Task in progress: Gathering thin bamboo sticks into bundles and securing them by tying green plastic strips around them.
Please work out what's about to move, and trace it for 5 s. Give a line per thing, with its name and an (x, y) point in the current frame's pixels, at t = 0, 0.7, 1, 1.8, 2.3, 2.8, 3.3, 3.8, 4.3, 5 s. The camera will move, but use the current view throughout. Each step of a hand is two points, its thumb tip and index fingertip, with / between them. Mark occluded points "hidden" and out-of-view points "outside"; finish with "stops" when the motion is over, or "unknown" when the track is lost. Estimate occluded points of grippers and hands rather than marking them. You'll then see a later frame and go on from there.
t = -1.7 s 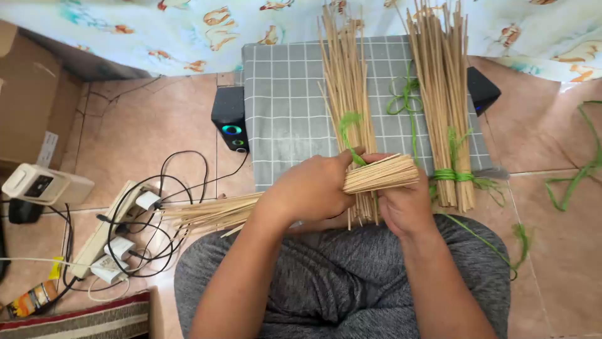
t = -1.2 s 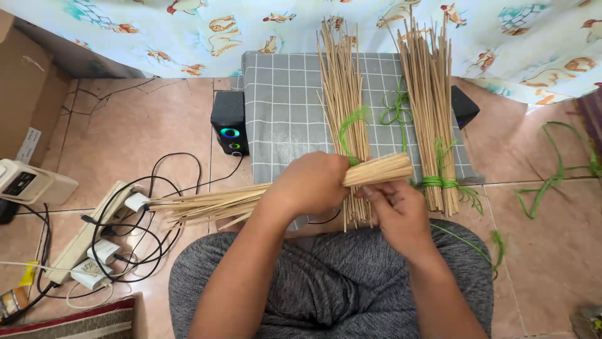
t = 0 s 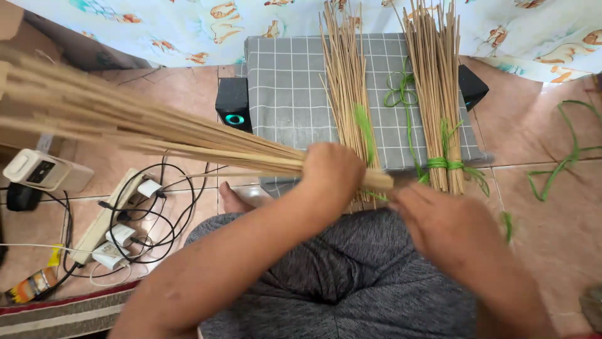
bundle of thin bamboo sticks: (221, 143) (202, 158) (208, 192) (207, 186) (212, 206) (215, 206) (178, 184) (192, 208) (227, 225) (348, 249)
green plastic strip: (370, 165) (360, 179) (389, 192) (367, 201) (382, 208) (383, 222) (352, 207) (343, 186) (368, 226) (400, 183)
left hand: (344, 171)/(337, 174) (335, 182)/(328, 190) (346, 201)/(352, 199) (344, 203)/(335, 199) (355, 200)/(356, 206) (356, 224)/(350, 223) (318, 200)/(311, 207) (312, 183)/(317, 188) (346, 227)/(338, 215) (396, 169)/(399, 186)
right hand: (400, 209)/(395, 196) (395, 220)/(401, 221) (373, 193)/(362, 191) (357, 250)/(349, 250) (375, 192)/(370, 199) (393, 190)/(381, 184) (391, 241)/(384, 236) (340, 244)/(335, 254) (373, 184)/(362, 184) (424, 182)/(421, 184)

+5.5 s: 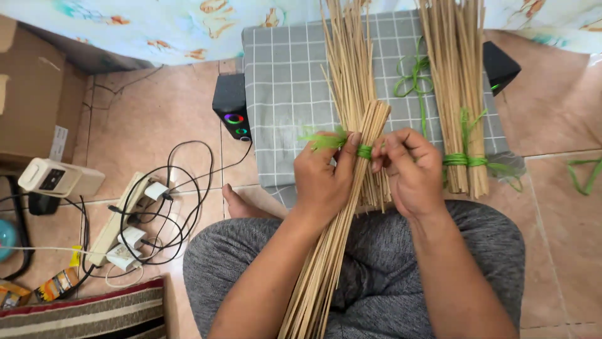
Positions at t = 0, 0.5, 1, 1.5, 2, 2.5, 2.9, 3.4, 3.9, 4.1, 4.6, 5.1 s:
green plastic strip: (364, 152) (365, 162) (371, 153) (380, 165) (377, 168) (383, 156) (383, 150) (374, 152) (368, 147) (361, 147) (357, 159) (359, 159)
left hand: (357, 134)/(356, 138) (372, 152)/(369, 146) (355, 159)/(373, 128) (359, 138)/(347, 153) (354, 134)/(354, 155) (362, 166)/(375, 162) (370, 166)/(377, 157) (368, 156)/(373, 145) (355, 151)/(360, 142) (353, 153)/(356, 145) (351, 160)/(352, 164) (353, 152)/(358, 160)
right hand: (392, 136)/(387, 152) (376, 150)/(368, 131) (364, 148)/(359, 144) (359, 160)/(358, 149) (355, 160)/(354, 158) (372, 152)/(374, 149) (383, 136)/(379, 147) (378, 136)/(376, 138) (387, 148)/(425, 117) (370, 146)/(367, 147) (366, 152)/(364, 158) (358, 161)/(361, 154)

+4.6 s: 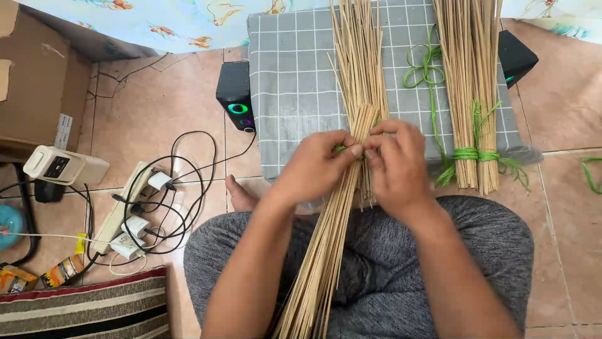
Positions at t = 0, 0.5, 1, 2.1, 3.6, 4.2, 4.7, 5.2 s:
bundle of thin bamboo sticks: (334, 222) (330, 218) (326, 219) (325, 220) (561, 80) (457, 96) stops
green plastic strip: (359, 153) (358, 151) (358, 150) (351, 153) (573, 186) (460, 154) stops
left hand: (353, 153)/(354, 158) (355, 145)/(360, 153) (354, 133)/(358, 120) (337, 127)/(345, 110) (251, 110)/(289, 103) (309, 128)/(352, 97) (356, 223)/(410, 159) (359, 301)/(406, 269)
right hand: (368, 146)/(366, 152) (360, 155)/(363, 147) (381, 149)/(377, 169) (383, 162)/(379, 186) (549, 189)/(576, 199) (462, 127)/(507, 90) (421, 246)/(333, 175) (548, 305)/(373, 263)

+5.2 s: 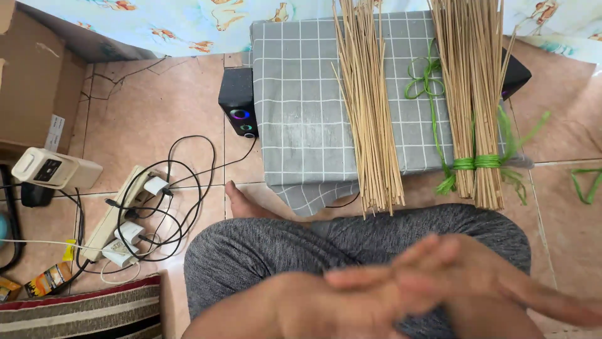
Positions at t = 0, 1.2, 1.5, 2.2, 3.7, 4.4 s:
left hand: (375, 315)/(422, 279) (261, 133)/(348, 84) (264, 134)/(338, 83) (286, 144)/(362, 90) (403, 271)/(392, 167) (398, 311)/(416, 252)
right hand: (580, 316)/(399, 275) (397, 157)/(362, 128) (368, 182)/(327, 168) (368, 193)/(366, 237) (387, 225)/(385, 177) (400, 240)/(404, 199)

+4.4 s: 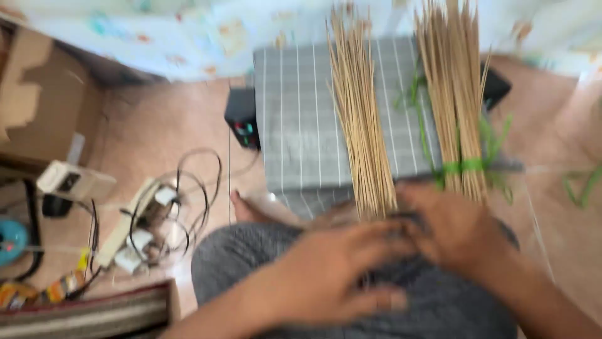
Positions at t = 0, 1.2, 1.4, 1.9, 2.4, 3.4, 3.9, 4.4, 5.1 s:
bundle of thin bamboo sticks: (361, 115) (361, 115) (361, 115) (358, 112) (358, 114) (330, 74) (313, 67) (317, 66) (342, 40)
green plastic strip: (413, 95) (413, 95) (413, 95) (413, 95) (413, 95) (413, 95) (413, 95) (413, 95) (395, 105)
single thin bamboo stick: hidden hidden hidden hidden hidden (360, 125) (373, 88) hidden hidden
left hand: (397, 307)/(414, 250) (280, 115)/(318, 96) (327, 130)/(319, 127) (301, 121)/(323, 103) (324, 132)/(306, 148) (352, 91)/(340, 86) (342, 103)/(341, 103) (343, 103)/(343, 118) (369, 114)/(368, 129)
right hand: (401, 243)/(403, 202) (368, 167)/(405, 141) (354, 177)/(397, 142) (364, 195)/(383, 150) (367, 199)/(375, 159) (365, 179)/(374, 160) (377, 179)/(374, 172) (408, 140)/(415, 122) (396, 110)/(394, 107)

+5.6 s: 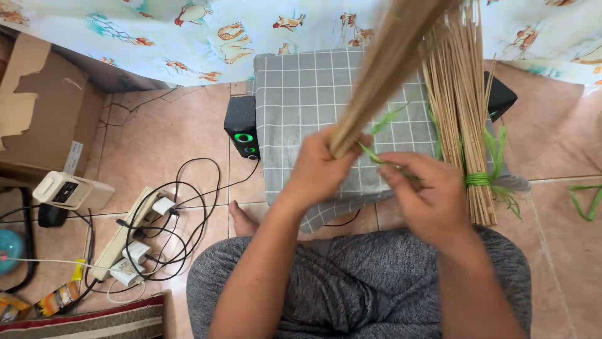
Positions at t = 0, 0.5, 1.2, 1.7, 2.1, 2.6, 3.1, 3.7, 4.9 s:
bundle of thin bamboo sticks: (376, 89) (264, 88) (262, 94) (310, 100) (298, 106) (289, 108) (270, 112) (250, 105) (358, 105)
green plastic strip: (376, 155) (405, 131) (411, 121) (414, 114) (406, 113) stops
left hand: (355, 150)/(363, 146) (305, 118)/(307, 114) (335, 132)/(335, 109) (348, 124)/(353, 125) (357, 121)/(362, 142) (343, 117)/(352, 114) (341, 122)/(351, 119) (324, 116)/(336, 113) (383, 141)/(382, 134)
right hand: (388, 168)/(382, 159) (531, 159)/(522, 152) (580, 152)/(579, 147) (427, 172)/(420, 142) (356, 210)/(344, 178) (375, 178)/(363, 159) (378, 154)/(356, 164) (352, 193)/(359, 151) (338, 173)/(349, 153)

